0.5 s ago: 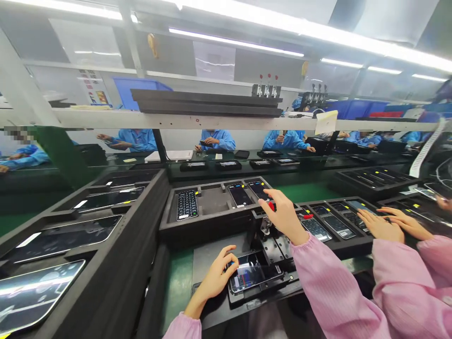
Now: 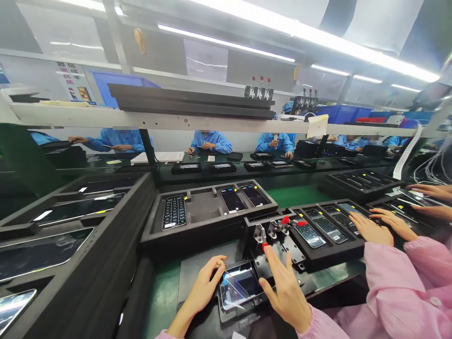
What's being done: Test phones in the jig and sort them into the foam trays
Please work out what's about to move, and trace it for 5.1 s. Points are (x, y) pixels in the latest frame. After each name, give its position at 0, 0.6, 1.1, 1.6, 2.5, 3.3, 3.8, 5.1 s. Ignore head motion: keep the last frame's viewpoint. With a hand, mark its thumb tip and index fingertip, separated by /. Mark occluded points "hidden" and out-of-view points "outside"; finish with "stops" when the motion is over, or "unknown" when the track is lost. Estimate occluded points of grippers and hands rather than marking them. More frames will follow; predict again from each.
red-handled toggle clamp: (266, 247) (266, 216) (266, 216) (262, 243) (263, 242) (262, 243) (262, 243) hidden
left hand: (224, 265)/(225, 273) (211, 268)/(215, 273) (218, 265)/(220, 273) (220, 269)/(223, 269) (218, 272)/(221, 260) unknown
right hand: (263, 277)/(268, 250) (269, 226)/(270, 209) (265, 223)/(264, 209) (265, 267)/(264, 245) (263, 243)/(264, 242) (261, 246)/(266, 250) (260, 246)/(266, 250) unknown

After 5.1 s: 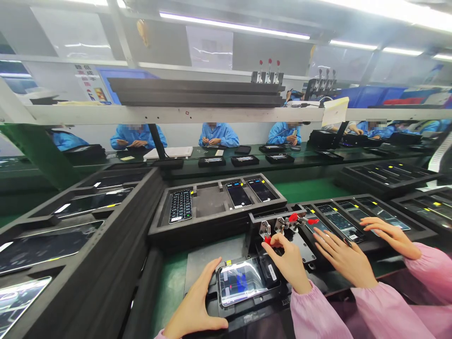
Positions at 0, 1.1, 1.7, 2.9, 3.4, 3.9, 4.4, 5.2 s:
smartphone with yellow tab: (243, 282) (257, 276) (257, 276) (257, 276) (257, 276) (257, 276) (258, 277) (274, 269)
black sliding jig plate: (246, 292) (260, 287) (260, 285) (260, 285) (260, 285) (260, 285) (261, 287) (277, 279)
red-handled toggle clamp: (293, 218) (294, 219) (284, 235) (284, 237) (284, 237) (284, 237) (295, 223) (295, 221)
red-handled toggle clamp: (313, 221) (313, 221) (313, 221) (313, 221) (313, 221) (313, 221) (313, 221) (302, 231)
left hand: (223, 324)/(218, 261) (246, 317)/(242, 263) (245, 317)/(241, 260) (239, 313)/(240, 259) (240, 312)/(239, 259) (242, 314)/(241, 260) (248, 315)/(244, 259) (264, 309)/(258, 259)

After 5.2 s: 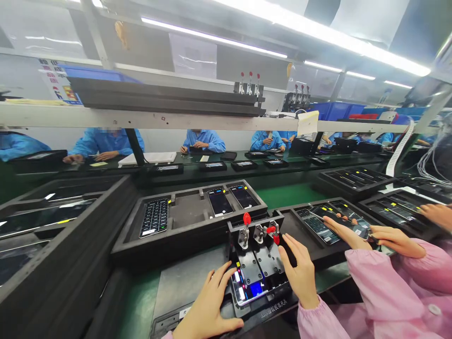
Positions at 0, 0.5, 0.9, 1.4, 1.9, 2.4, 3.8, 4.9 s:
smartphone with yellow tab: (253, 281) (253, 282) (253, 282) (253, 282) (253, 282) (253, 282) (177, 318) (175, 323)
black sliding jig plate: (256, 291) (256, 292) (256, 292) (256, 292) (256, 292) (256, 292) (184, 329) (195, 325)
red-handled toggle clamp: (277, 239) (277, 238) (277, 239) (277, 238) (276, 239) (276, 238) (289, 233) (289, 233)
right hand: (281, 249)/(283, 236) (274, 240)/(279, 242) (273, 240)/(281, 240) (273, 240)/(281, 238) (274, 240)/(280, 239) (273, 240)/(279, 238) (215, 290)/(208, 284) (211, 295)/(203, 262)

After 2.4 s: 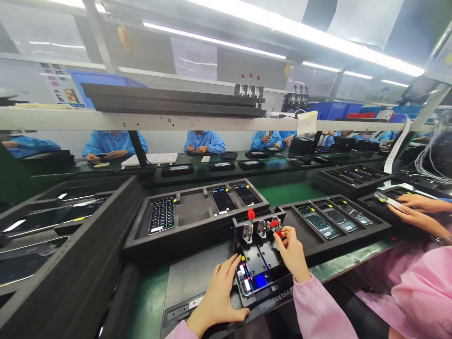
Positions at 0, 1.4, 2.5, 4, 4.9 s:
smartphone with yellow tab: (257, 275) (189, 307) (192, 308) (199, 303) (183, 207)
black sliding jig plate: (260, 285) (191, 320) (196, 320) (201, 308) (201, 308)
red-handled toggle clamp: (279, 234) (292, 227) stops
right hand: (276, 235)/(282, 233) (222, 282)/(215, 277) (218, 287)/(210, 256) (224, 287)/(213, 263) (171, 205)/(193, 180)

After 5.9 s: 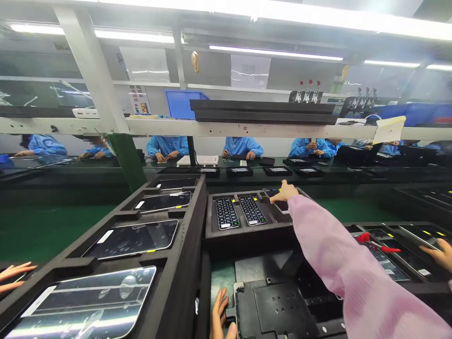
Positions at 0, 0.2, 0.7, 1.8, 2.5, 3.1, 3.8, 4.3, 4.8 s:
smartphone with yellow tab: (276, 200) (271, 225) (269, 306) (308, 300) (305, 297) (309, 296) stops
black sliding jig plate: (272, 310) (272, 310) (272, 310) (309, 313) (308, 310) (314, 306) stops
red-handled toggle clamp: (335, 227) (335, 227) (335, 227) (334, 224) (327, 258) stops
left hand: (231, 311)/(222, 284) (224, 299)/(222, 279) (236, 278)/(237, 270) (290, 283)/(291, 295) (284, 283)/(284, 268) (275, 281)/(272, 268) stops
right hand: (271, 199)/(281, 181) (275, 238)/(266, 197) (283, 335)/(255, 266) (331, 226)/(331, 212) (335, 293)/(334, 263) (334, 262)/(336, 263) (324, 259)/(332, 267) (324, 260)/(336, 273) (323, 260)/(336, 273)

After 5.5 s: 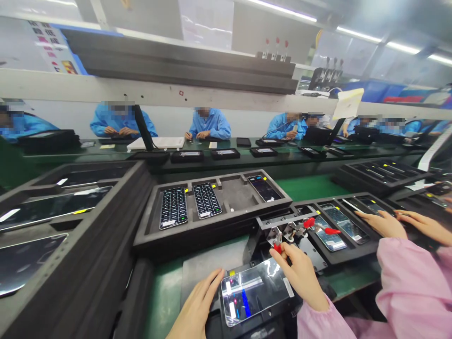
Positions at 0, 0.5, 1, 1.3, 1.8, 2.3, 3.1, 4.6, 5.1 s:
smartphone with yellow tab: (256, 291) (256, 291) (256, 291) (253, 293) (266, 285) stops
black sliding jig plate: (258, 302) (258, 302) (258, 302) (256, 305) (269, 297) stops
red-handled toggle clamp: (278, 249) (278, 249) (280, 251) (286, 219) stops
red-handled toggle clamp: (309, 223) (309, 223) (309, 223) (309, 223) (312, 241) (294, 243) (293, 242) (293, 242) (310, 230)
left hand: outside/(222, 273) outside/(224, 273) outside/(225, 274) outside/(229, 274) (247, 332)/(248, 272) (252, 331)/(246, 270) (243, 312)/(241, 266) (251, 326)/(240, 266) (253, 327)/(246, 266)
right hand: (272, 252)/(285, 264) (272, 252)/(285, 263) (274, 254)/(288, 268) (316, 238)/(318, 242) (317, 246)/(315, 245) (303, 252)/(305, 241) (288, 245)/(299, 252) (292, 245)/(297, 250) (321, 245)/(327, 247)

